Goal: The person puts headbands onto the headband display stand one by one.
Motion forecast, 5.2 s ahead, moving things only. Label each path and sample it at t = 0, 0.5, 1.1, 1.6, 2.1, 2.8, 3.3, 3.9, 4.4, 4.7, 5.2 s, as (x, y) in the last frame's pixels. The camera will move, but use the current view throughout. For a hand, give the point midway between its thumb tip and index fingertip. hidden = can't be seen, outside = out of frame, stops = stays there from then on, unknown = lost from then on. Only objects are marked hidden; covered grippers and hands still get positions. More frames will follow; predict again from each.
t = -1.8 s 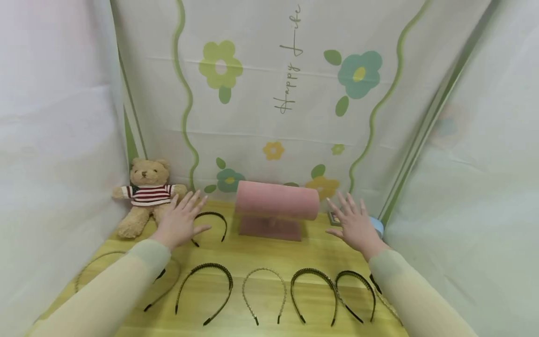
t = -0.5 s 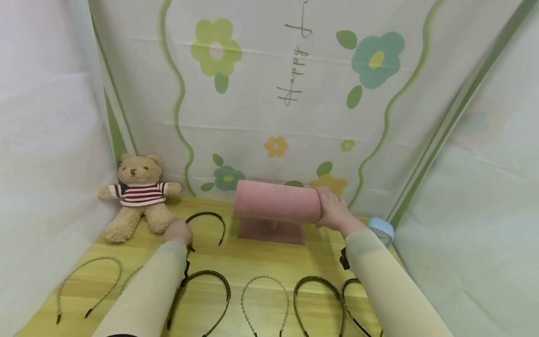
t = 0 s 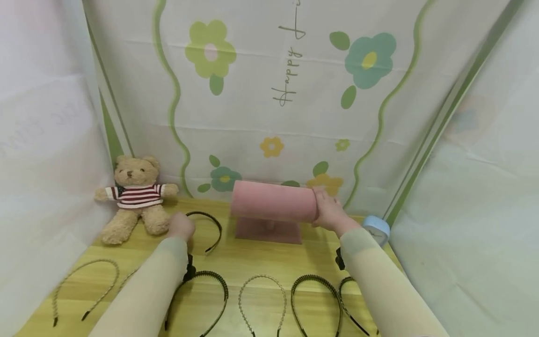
dark toothed headband: (204, 213) (206, 202) (208, 188) (204, 185) (213, 193) (219, 195) (226, 191) (240, 191) (243, 191) (246, 195) (248, 196)

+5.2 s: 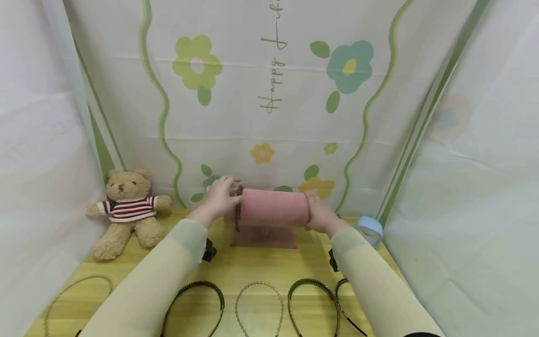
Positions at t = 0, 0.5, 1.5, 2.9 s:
dark toothed headband: (239, 202) (242, 202) (282, 203) (286, 204)
left hand: (242, 190) (243, 200) (284, 202) (208, 188)

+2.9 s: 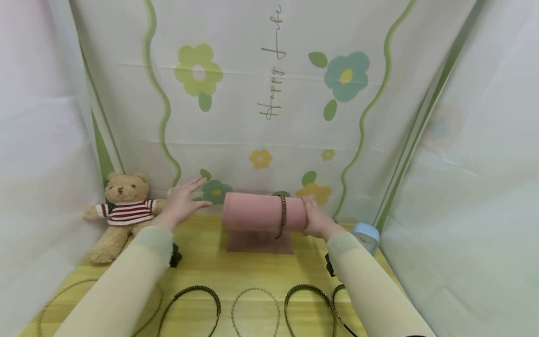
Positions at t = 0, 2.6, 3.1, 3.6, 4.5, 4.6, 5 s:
thin gold twisted headband: (83, 281) hidden (76, 245) (117, 210) (193, 199) (198, 197) (211, 196)

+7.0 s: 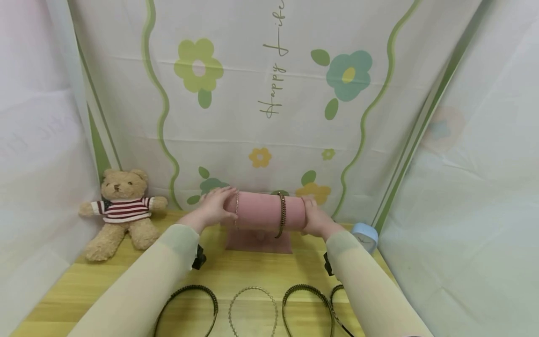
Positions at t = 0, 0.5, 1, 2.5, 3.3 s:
thin gold twisted headband: (237, 204) (239, 204) (251, 203) (270, 208) hidden
left hand: (235, 202) (240, 206) (252, 205) (271, 206) unknown

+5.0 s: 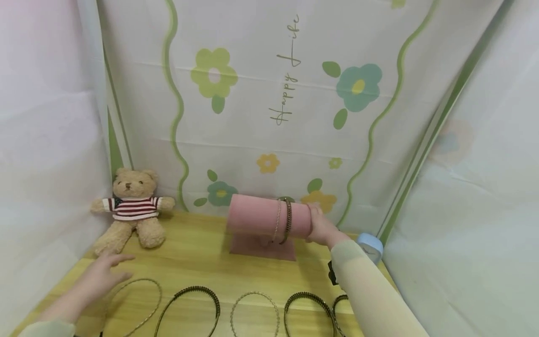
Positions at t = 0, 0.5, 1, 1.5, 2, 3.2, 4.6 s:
thin gold beaded headband: (141, 279) (141, 279) (145, 283) (140, 267) (148, 244) (209, 217) (236, 199)
left hand: (133, 265) (135, 283) (131, 287) (124, 271) (141, 246) (203, 220) (235, 197)

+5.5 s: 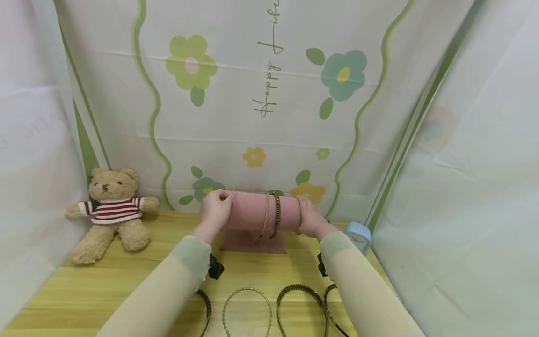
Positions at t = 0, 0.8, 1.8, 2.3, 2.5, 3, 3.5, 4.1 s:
thin gold beaded headband: (232, 198) (231, 204) (246, 204) (255, 207) (258, 207) stops
left hand: (231, 196) (229, 202) (247, 208) (258, 207) (260, 207) (264, 207) (256, 204) (188, 237)

